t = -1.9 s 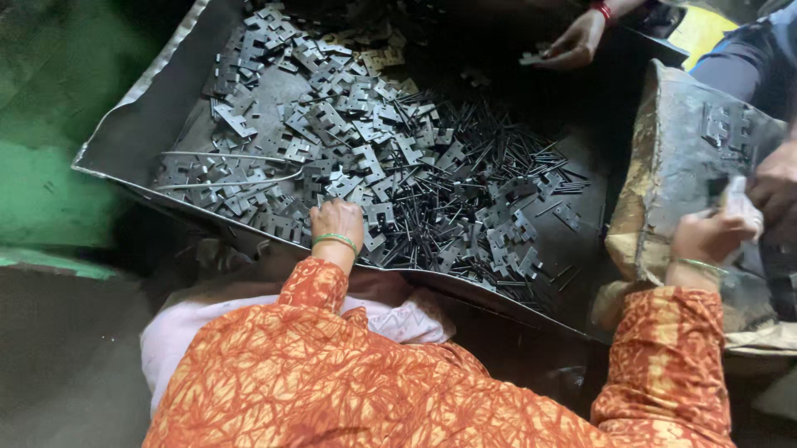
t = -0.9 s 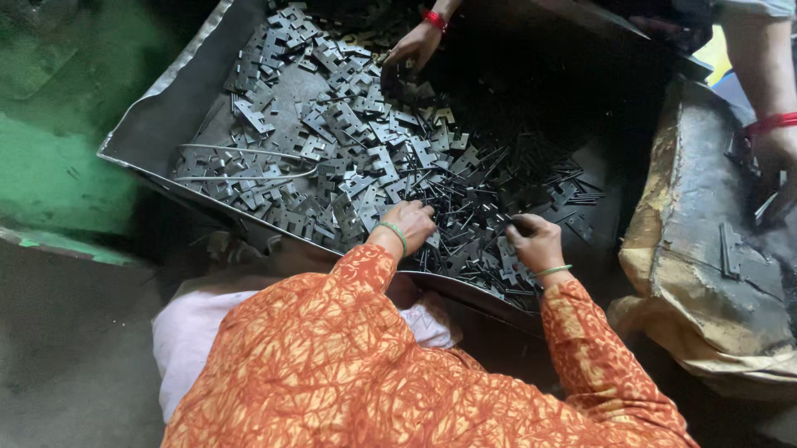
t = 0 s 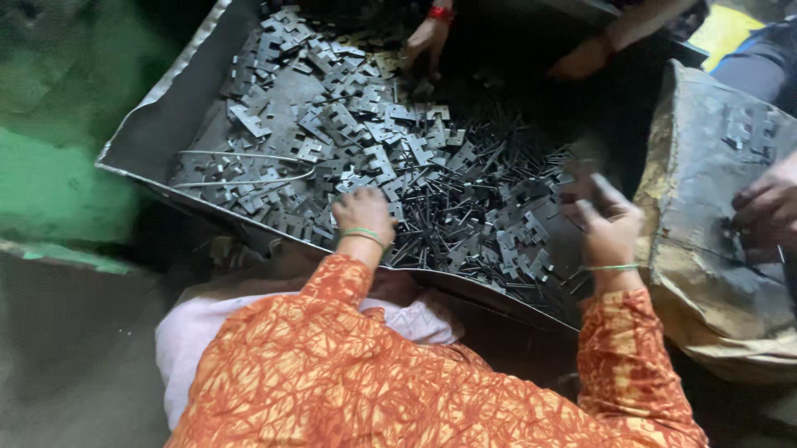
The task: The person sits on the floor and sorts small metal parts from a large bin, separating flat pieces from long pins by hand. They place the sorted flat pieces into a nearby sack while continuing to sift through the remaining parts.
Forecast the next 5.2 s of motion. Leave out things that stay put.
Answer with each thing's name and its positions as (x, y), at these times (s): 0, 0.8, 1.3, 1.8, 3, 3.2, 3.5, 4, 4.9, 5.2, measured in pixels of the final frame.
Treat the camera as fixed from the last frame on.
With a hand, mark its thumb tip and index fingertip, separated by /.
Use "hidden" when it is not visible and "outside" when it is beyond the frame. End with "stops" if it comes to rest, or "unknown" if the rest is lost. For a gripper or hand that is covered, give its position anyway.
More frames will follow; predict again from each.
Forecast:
notched metal hinge leaf: (580, 182) (730, 217) (730, 217) hidden hidden hidden hidden hidden hidden hidden
notched metal hinge leaf: hidden hidden (516, 227) (521, 232) (752, 203) (734, 227) (734, 227) (734, 227) hidden hidden
notched metal hinge leaf: hidden hidden hidden hidden hidden hidden hidden (528, 224) (507, 198) (480, 207)
left hand: (398, 222)/(371, 195) (410, 193)/(414, 192) (424, 181)/(431, 173) (446, 199)/(454, 192) (365, 238)/(357, 216) (401, 223)/(394, 212) (421, 221)/(406, 213) (421, 165)/(412, 169) (406, 178)/(417, 182) (476, 210)/(474, 215)
right hand: (579, 198)/(589, 172) (488, 231)/(522, 230) (511, 233)/(510, 218) (518, 236)/(521, 222) (746, 214)/(765, 183) (656, 209)/(665, 184) (527, 230)/(527, 207) (530, 226)/(530, 214) (497, 206)/(508, 174) (480, 234)/(483, 204)

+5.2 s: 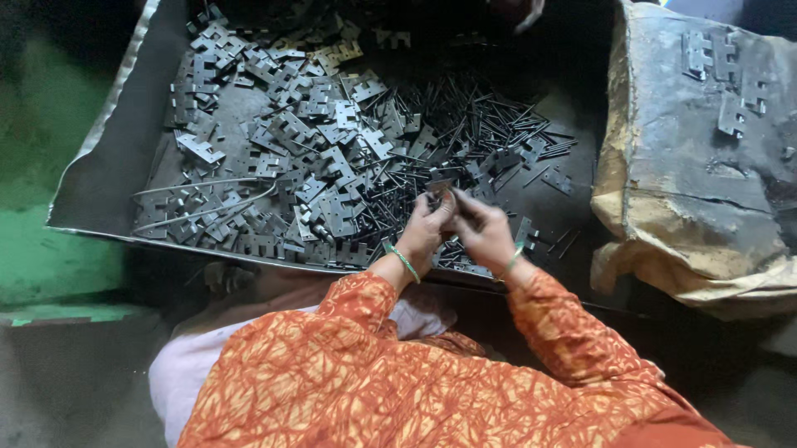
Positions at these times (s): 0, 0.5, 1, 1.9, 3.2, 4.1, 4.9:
notched metal hinge leaf: (442, 194) (720, 161) (711, 176) stops
notched metal hinge leaf: hidden hidden hidden (510, 181) (728, 163) (749, 193) (749, 193)
notched metal hinge leaf: hidden hidden hidden hidden hidden (458, 191) (403, 234)
left hand: (445, 194)/(446, 199) (414, 231)/(421, 221) (365, 185)/(359, 179) (404, 176)/(405, 177) (364, 204)/(359, 185) (403, 227)/(405, 223) (403, 194)/(426, 203)
right hand: (452, 219)/(449, 189) (730, 175)/(744, 144) (522, 245)/(505, 213) (512, 186)/(510, 165) (704, 169)/(705, 147) (478, 201)/(474, 199) (431, 249)/(409, 227)

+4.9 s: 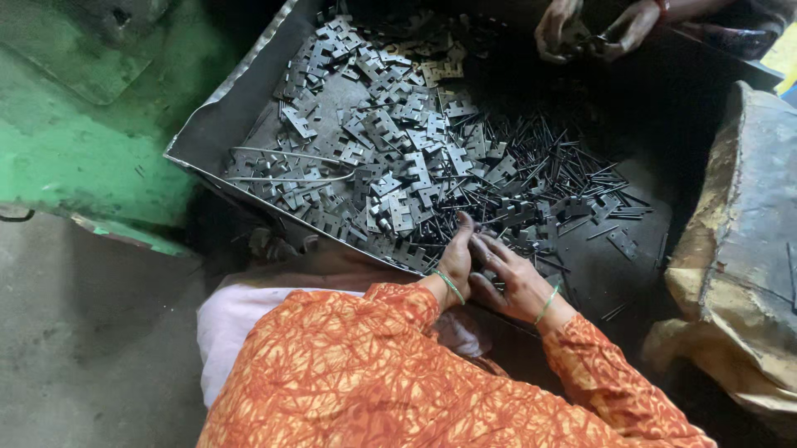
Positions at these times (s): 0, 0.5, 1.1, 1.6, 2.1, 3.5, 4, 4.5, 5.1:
notched metal hinge leaf: (479, 249) (584, 224) outside outside outside hidden hidden hidden hidden
notched metal hinge leaf: hidden hidden hidden (536, 234) (540, 220) outside outside stops
notched metal hinge leaf: hidden hidden (392, 171) (409, 188) (427, 206) hidden hidden hidden hidden
left hand: (472, 213)/(490, 228) (402, 224)/(396, 191) (403, 183)/(404, 168) (457, 251)/(454, 248) (455, 206)/(456, 199) (407, 224)/(410, 218) (398, 190)/(397, 183) (453, 228)/(432, 212) (469, 220)/(471, 219)
right hand: (486, 273)/(474, 246) (568, 246)/(568, 220) (683, 219)/(695, 196) (536, 236)/(529, 222) (546, 239)/(554, 218) (786, 279)/(792, 286) (755, 263)/(792, 266) (541, 302)/(552, 270) (558, 255)/(554, 237)

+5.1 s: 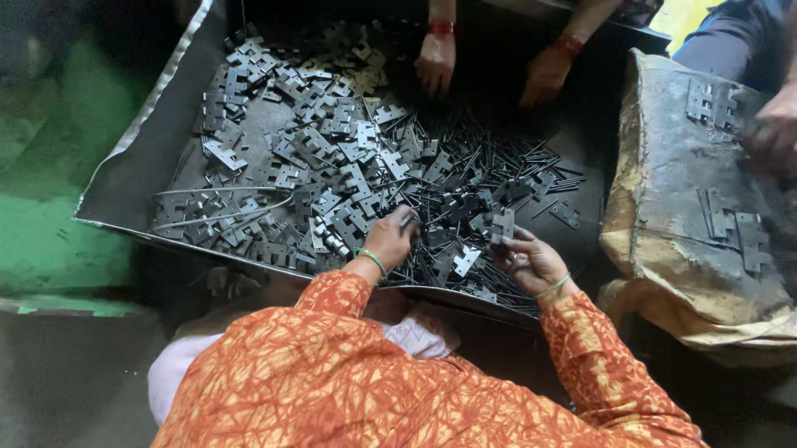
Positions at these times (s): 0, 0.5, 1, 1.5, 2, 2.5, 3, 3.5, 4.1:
notched metal hinge leaf: (502, 227) (422, 249) (585, 180) (693, 174) (693, 174) (693, 174) (693, 174) (693, 174) hidden
notched metal hinge leaf: hidden hidden hidden hidden (484, 223) (486, 219) (480, 232) (487, 228) (446, 226)
left hand: (416, 222)/(418, 220) (405, 213)/(430, 231) (344, 231)/(329, 210) (338, 203)/(354, 210) (379, 182)/(385, 163) (404, 232)/(401, 222) (406, 253)/(410, 254) (394, 201)/(396, 203) (442, 228)/(445, 226)
right hand: (506, 238)/(500, 221) (434, 274)/(423, 243) (587, 195)/(601, 169) (566, 196)/(557, 172) (482, 225)/(494, 211) (501, 226)/(500, 214) (488, 243)/(485, 222) (487, 231)/(487, 215) (448, 251)/(443, 224)

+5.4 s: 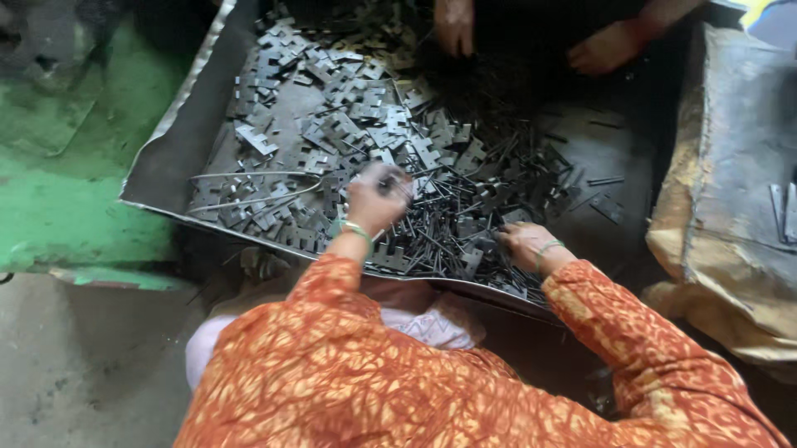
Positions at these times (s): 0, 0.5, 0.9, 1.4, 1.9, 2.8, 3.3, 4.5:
notched metal hinge leaf: hidden (532, 218) (463, 215) (542, 198) (688, 169) hidden hidden hidden
notched metal hinge leaf: hidden hidden hidden hidden hidden (499, 218) (481, 201) hidden
notched metal hinge leaf: hidden hidden hidden hidden hidden (372, 183) (371, 219) hidden
left hand: (406, 187)/(404, 179) (437, 218)/(441, 216) (426, 201)/(439, 196) (372, 231)/(375, 204) (374, 208)/(375, 209) (381, 195)/(375, 163) (355, 181)/(363, 189) (395, 231)/(381, 222)
right hand: (507, 255)/(489, 234) (571, 207)/(548, 209) (469, 228)/(468, 200) (564, 211)/(562, 183) (668, 196)/(687, 155) (494, 222)/(488, 208) (468, 203)/(473, 188) (604, 200)/(611, 177)

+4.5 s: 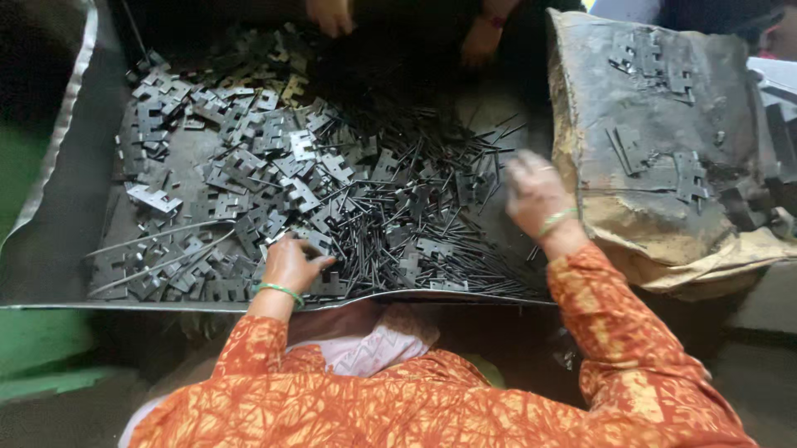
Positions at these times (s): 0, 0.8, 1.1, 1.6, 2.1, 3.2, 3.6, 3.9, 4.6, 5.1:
notched metal hinge leaf: hidden (424, 217) (429, 209) (387, 251) (635, 118) (633, 148) hidden hidden hidden hidden
notched metal hinge leaf: hidden hidden hidden hidden hidden (459, 209) (486, 197) (425, 210) (445, 207) (692, 150)
left hand: (329, 256)/(314, 250) (359, 241)/(359, 245) (341, 203)/(343, 197) (359, 213)/(386, 226) (314, 241)/(293, 224) (349, 252)/(350, 252) (340, 246)/(337, 238) (305, 214)/(318, 215) (302, 253)/(306, 243) (306, 234)/(305, 229)
right hand: (510, 181)/(510, 159) (430, 223)/(420, 211) (430, 216)/(423, 200) (400, 270)/(375, 243) (627, 136)/(645, 92) (457, 218)/(453, 207) (482, 197)/(482, 178) (430, 217)/(426, 181) (463, 224)/(451, 200) (682, 155)/(684, 135)

